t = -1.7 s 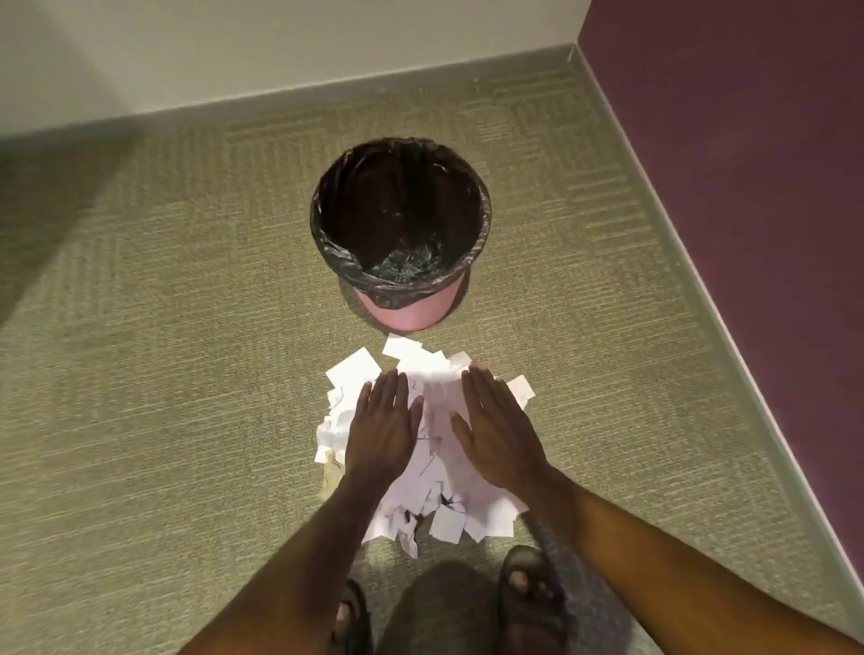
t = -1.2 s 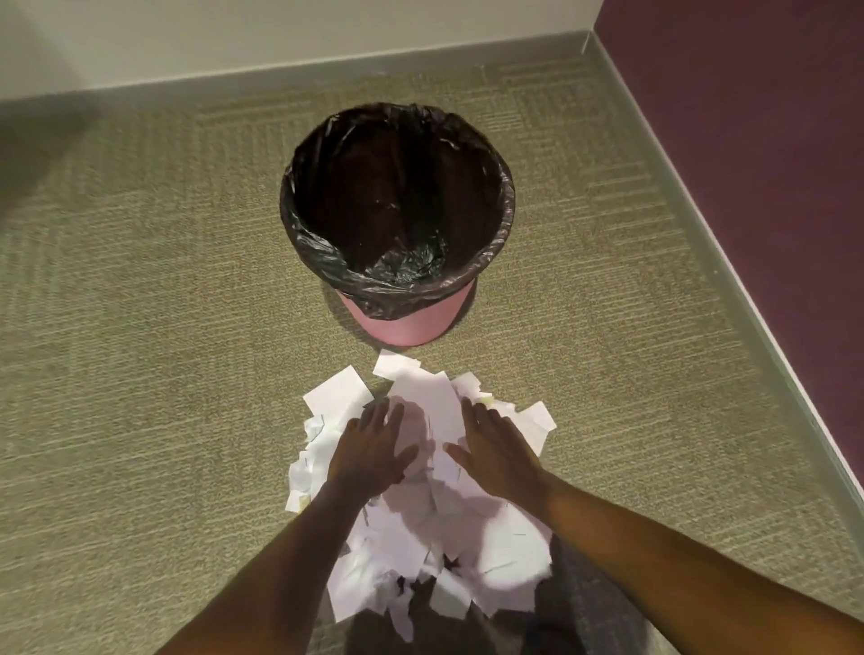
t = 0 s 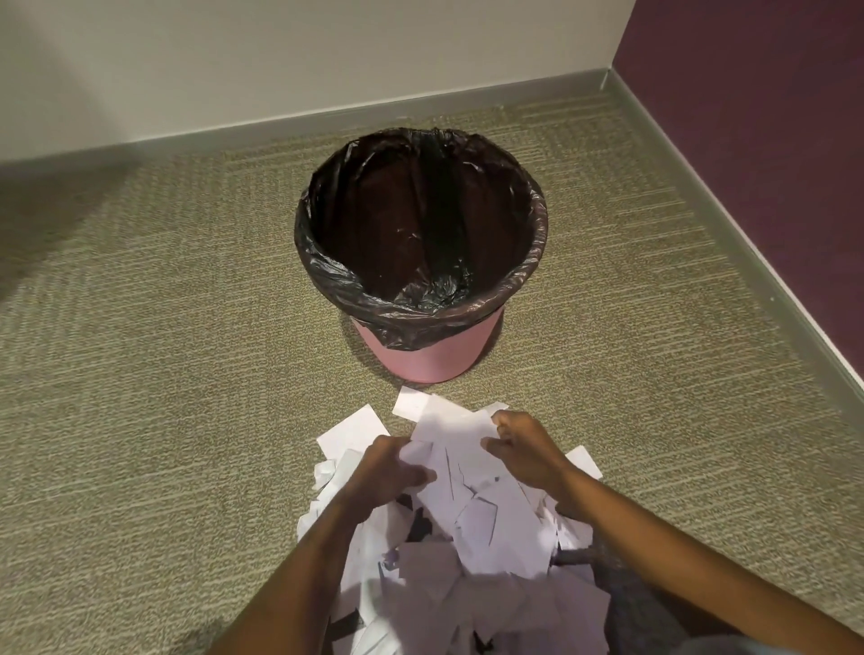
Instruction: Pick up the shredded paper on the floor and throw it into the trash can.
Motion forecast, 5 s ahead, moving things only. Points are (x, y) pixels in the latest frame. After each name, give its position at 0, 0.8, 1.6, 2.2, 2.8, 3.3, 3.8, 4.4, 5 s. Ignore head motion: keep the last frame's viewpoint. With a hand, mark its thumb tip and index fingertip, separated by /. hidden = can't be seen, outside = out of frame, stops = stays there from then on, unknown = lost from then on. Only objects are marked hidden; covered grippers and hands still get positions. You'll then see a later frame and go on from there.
handful of white paper scraps: (435, 479) (379, 401) (409, 242) hidden hidden hidden hidden hidden hidden
handful of flat white paper pieces: (462, 435) (481, 239) (462, 295) hidden hidden hidden hidden hidden hidden
handful of white paper scraps: hidden (495, 559) (495, 559) (495, 559) (495, 559) (499, 522) hidden (419, 255) hidden
handful of flat white paper pieces: hidden (515, 486) (515, 486) (515, 486) (515, 486) (536, 515) (609, 488) (511, 241) hidden
left hand: (433, 477)/(424, 470) (353, 371)/(338, 354) (411, 215)/(383, 201) (481, 493)/(457, 482) (463, 585)/(472, 526) (475, 507)/(475, 485) (465, 491)/(458, 488) (446, 202)/(418, 215) (253, 287)/(269, 314)
right hand: (486, 439)/(508, 439) (536, 255)/(529, 228) (489, 220)/(479, 218) (512, 507)/(499, 468) (533, 526)/(500, 475) (523, 466)/(515, 463) (560, 417)/(546, 412) (493, 227)/(489, 220) (462, 287)/(456, 291)

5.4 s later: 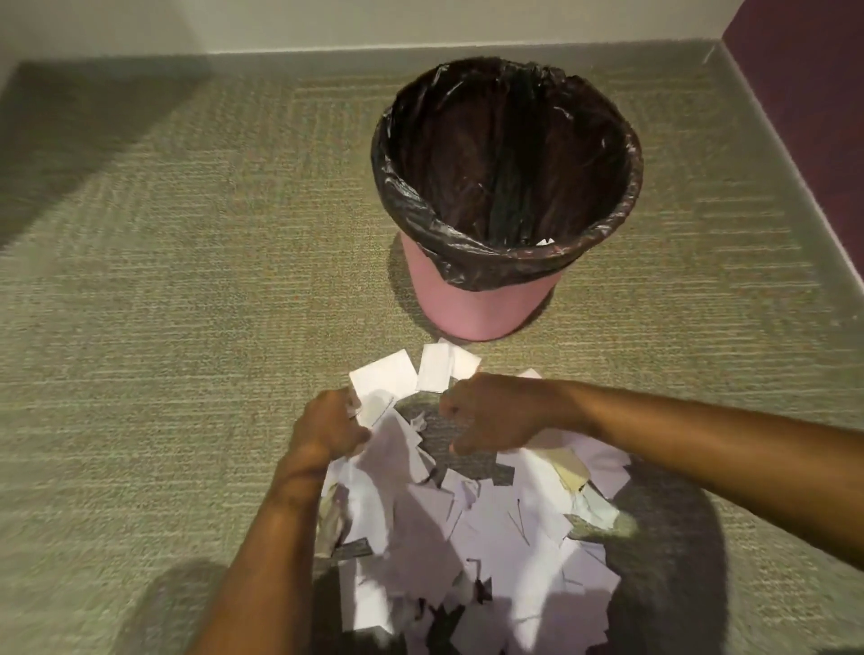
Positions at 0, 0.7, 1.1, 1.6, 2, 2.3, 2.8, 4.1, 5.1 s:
handful of small white paper scraps: (383, 375) (383, 375) (383, 375) (383, 375) (398, 356) (435, 351) (435, 345) (499, 200) hidden
handful of white paper sheets: (383, 452) (379, 449) (387, 448) (408, 445) (436, 452) (448, 463) (451, 468) (548, 224) hidden
yellow paper strip with white scraps: (564, 465) (564, 465) (564, 465) (564, 465) (564, 465) (564, 465) (564, 465) (564, 465) (546, 438)
left hand: (371, 441)/(358, 418) (377, 484)/(373, 445) (384, 479)/(363, 402) (381, 445)/(369, 418) (416, 362)/(383, 340) (467, 361)/(409, 314) (420, 362)/(417, 344) (535, 111)/(509, 122) (541, 573)/(508, 471)
right hand: (449, 441)/(462, 426) (392, 454)/(409, 416) (407, 449)/(414, 444) (430, 423)/(433, 419) (448, 417)/(447, 405) (453, 429)/(451, 407) (454, 428)/(451, 409) (592, 154)/(597, 150) (533, 471)/(585, 421)

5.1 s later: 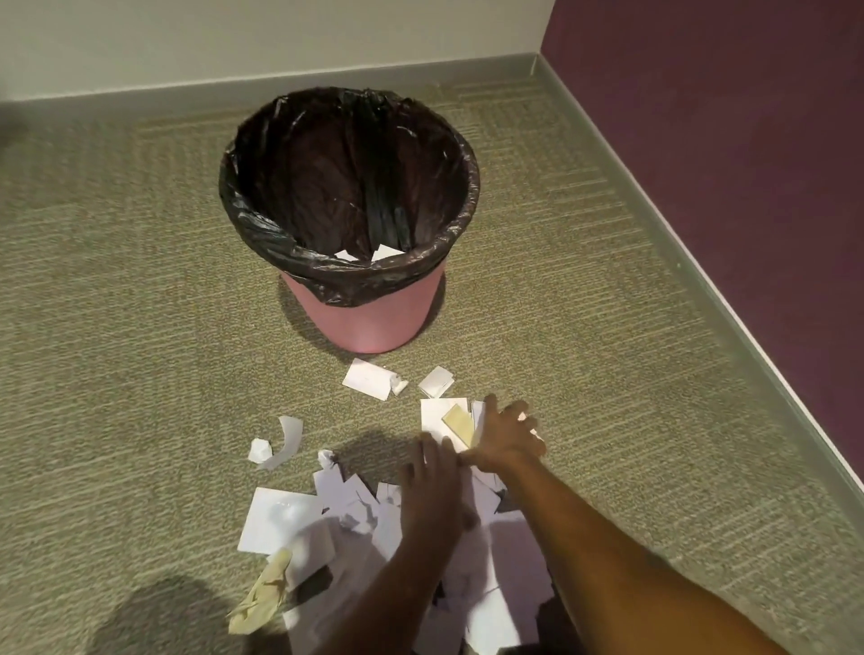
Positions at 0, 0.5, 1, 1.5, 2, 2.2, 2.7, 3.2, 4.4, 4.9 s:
large bunch of white paper scraps: (391, 520) (391, 520) (401, 534) (409, 504) (390, 474) (364, 423) (314, 175) (317, 151) (336, 241) (336, 241)
yellow paper strip with white scraps: (464, 427) (463, 451) (460, 449) (437, 407) (467, 394) (474, 381) (491, 237) (432, 199) (377, 238) (377, 238)
left hand: (482, 552)/(437, 467) (463, 519)/(449, 480) (375, 554)/(406, 503) (397, 475)/(391, 470) (380, 458)/(369, 443) (345, 395)/(341, 385) (295, 139)/(293, 144) (313, 158)/(298, 155) (291, 381)/(300, 396) (382, 453)/(393, 376)
right hand: (458, 461)/(494, 401) (461, 462)/(469, 435) (449, 466)/(464, 427) (434, 403)/(441, 391) (462, 396)/(473, 371) (462, 383)/(480, 358) (478, 232)/(465, 224) (408, 190)/(420, 177) (424, 406)/(434, 371) (408, 420)/(418, 374)

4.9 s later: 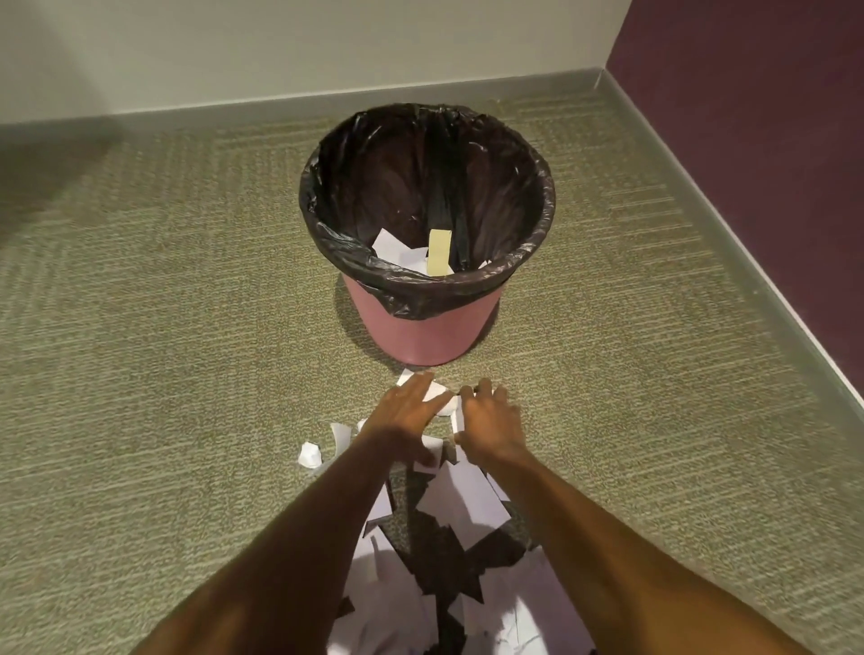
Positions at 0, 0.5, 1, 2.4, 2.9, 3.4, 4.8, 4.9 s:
handful of small white paper scraps: (424, 390) (429, 430) (422, 428) (445, 442) (429, 425) (408, 401) (426, 266) (426, 266)
handful of flat white paper pieces: (463, 425) (481, 414) (497, 437) (431, 505) (441, 487) (457, 461) (392, 241) (392, 241)
left hand: (428, 469)/(443, 391) (417, 467)/(434, 408) (460, 470)/(425, 399) (460, 447)/(439, 440) (455, 458)/(458, 443) (427, 407)/(439, 398) (324, 143)/(338, 164) (300, 124)/(312, 159)
right hand: (457, 437)/(468, 390) (469, 415)/(469, 393) (499, 438)/(469, 412) (447, 513)/(441, 478) unknown

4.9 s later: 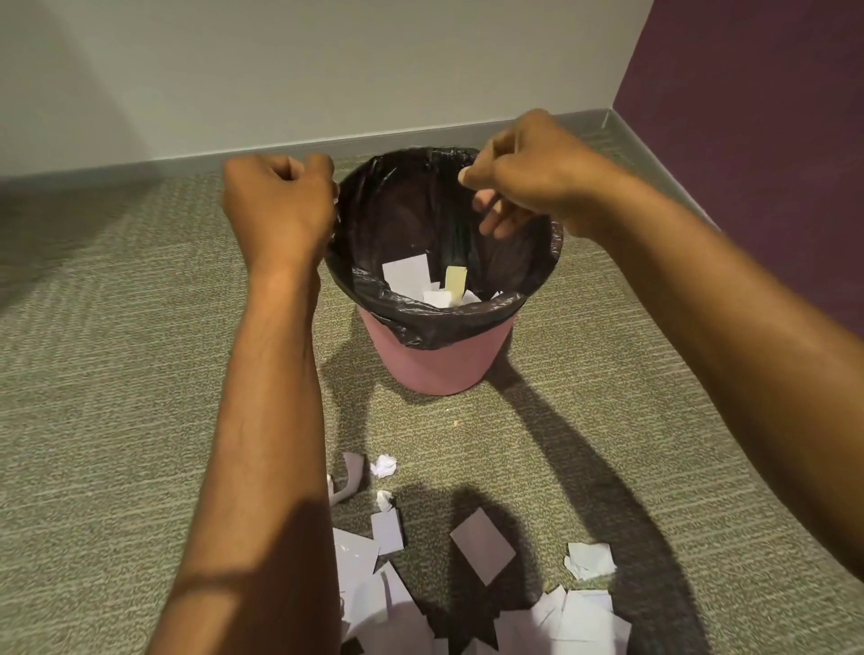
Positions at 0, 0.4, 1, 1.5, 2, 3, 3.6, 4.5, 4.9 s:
handful of white paper scraps: (354, 556) (354, 556) (329, 554) (356, 563) (356, 563) (346, 563) (350, 587) (373, 211) (363, 267)
handful of crumpled white paper scraps: (383, 466) (383, 466) (373, 480) (371, 529) (390, 504) (368, 530) (367, 536) (474, 193) hidden
left hand: (322, 170)/(332, 200) (294, 354)/(293, 362) (378, 607)/(317, 531) (318, 504)/(309, 467) (325, 515)/(330, 495) (346, 587)/(339, 520) (357, 570)/(358, 550) (411, 187)/(386, 179) (412, 210)/(392, 185)
right hand: (463, 181)/(475, 195) (397, 494)/(390, 467) (422, 534)/(383, 492) (403, 529)/(402, 535) (399, 506)/(397, 491) (380, 523)/(368, 520) (377, 531)/(372, 523) (442, 225)/(460, 213) (472, 222)/(485, 223)

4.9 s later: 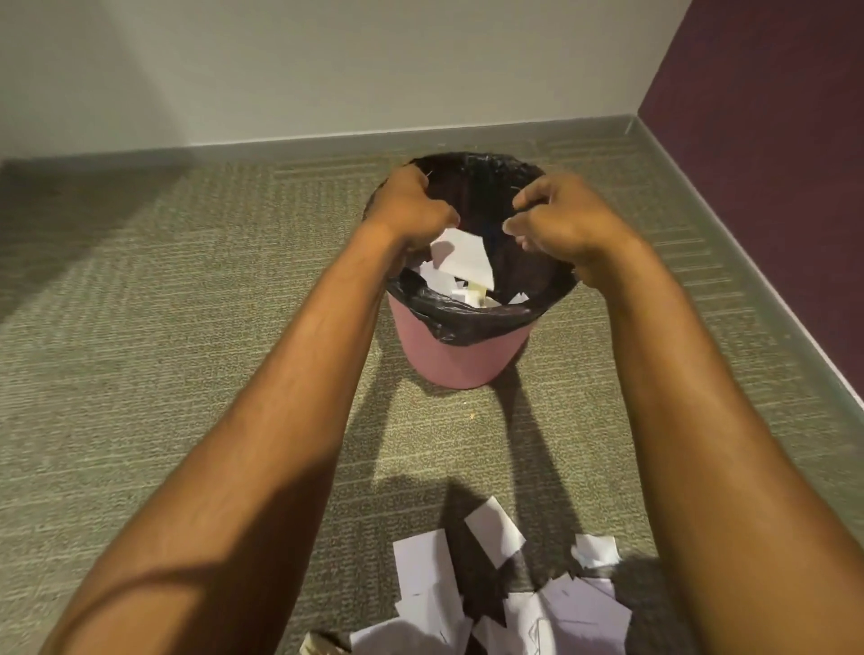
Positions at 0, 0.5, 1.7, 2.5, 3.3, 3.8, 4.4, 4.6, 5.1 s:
small stack of white paper sheets: (424, 563) (424, 563) (448, 581) (444, 534) (458, 535) (479, 512) (509, 217) (517, 241) (469, 292)
handful of white paper slips: hidden hidden hidden (451, 607) (454, 618) (451, 580) (483, 537) (488, 548) (449, 463)
left hand: (454, 215)/(435, 190) (311, 341)/(321, 372) outside/(449, 592) outside/(381, 598) (418, 619)/(429, 611) (443, 556)/(421, 542) outside/(481, 618) (474, 641)/(480, 587) (461, 510)/(449, 506)
right hand: (510, 230)/(520, 230) (453, 506)/(469, 497) (482, 564)/(465, 532) (460, 530)/(472, 526) (484, 525)/(468, 495) (495, 479)/(476, 474) (523, 247)/(523, 217) (527, 259)/(529, 246) (526, 347)/(513, 359)

